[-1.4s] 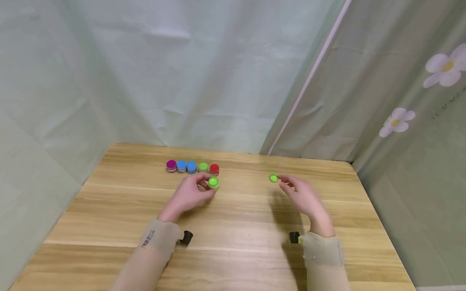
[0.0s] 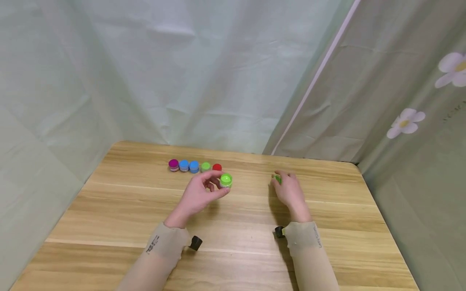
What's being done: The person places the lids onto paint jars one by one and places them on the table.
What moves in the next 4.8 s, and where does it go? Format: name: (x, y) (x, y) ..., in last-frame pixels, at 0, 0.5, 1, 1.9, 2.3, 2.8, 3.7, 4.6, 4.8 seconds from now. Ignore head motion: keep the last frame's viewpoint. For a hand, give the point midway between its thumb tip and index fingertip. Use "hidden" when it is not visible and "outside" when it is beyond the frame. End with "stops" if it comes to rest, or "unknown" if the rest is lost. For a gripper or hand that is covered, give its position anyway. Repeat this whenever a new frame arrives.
green paint jar: (226, 181) (234, 189) (238, 192) (241, 195) (238, 191) (241, 196) stops
green jar lid: (278, 179) (242, 183) (240, 187) (243, 191) (240, 188) (245, 192) stops
left hand: (220, 183) (229, 191) (233, 193) (235, 195) (232, 192) (237, 196) stops
right hand: (266, 175) (237, 188) (230, 190) (232, 195) (235, 188) (232, 195) (233, 195) (231, 195) (232, 199)

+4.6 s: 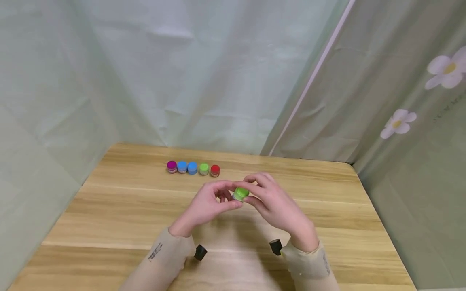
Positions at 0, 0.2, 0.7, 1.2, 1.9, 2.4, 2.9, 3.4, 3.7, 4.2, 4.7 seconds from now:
green paint jar: (239, 196) (240, 197) (238, 196) (239, 198) (239, 197) (239, 196) (238, 196) (238, 196) (237, 195) (225, 178) (228, 172)
green jar lid: (242, 192) (243, 193) (240, 192) (242, 195) (242, 194) (242, 193) (242, 193) (242, 193) (240, 192) (226, 175) (228, 170)
left hand: (234, 196) (234, 198) (232, 198) (234, 200) (234, 198) (234, 198) (235, 197) (234, 197) (234, 196) (222, 178) (222, 173)
right hand: (230, 195) (231, 199) (231, 190) (230, 198) (232, 197) (231, 196) (232, 195) (231, 195) (232, 194) (246, 188) (250, 191)

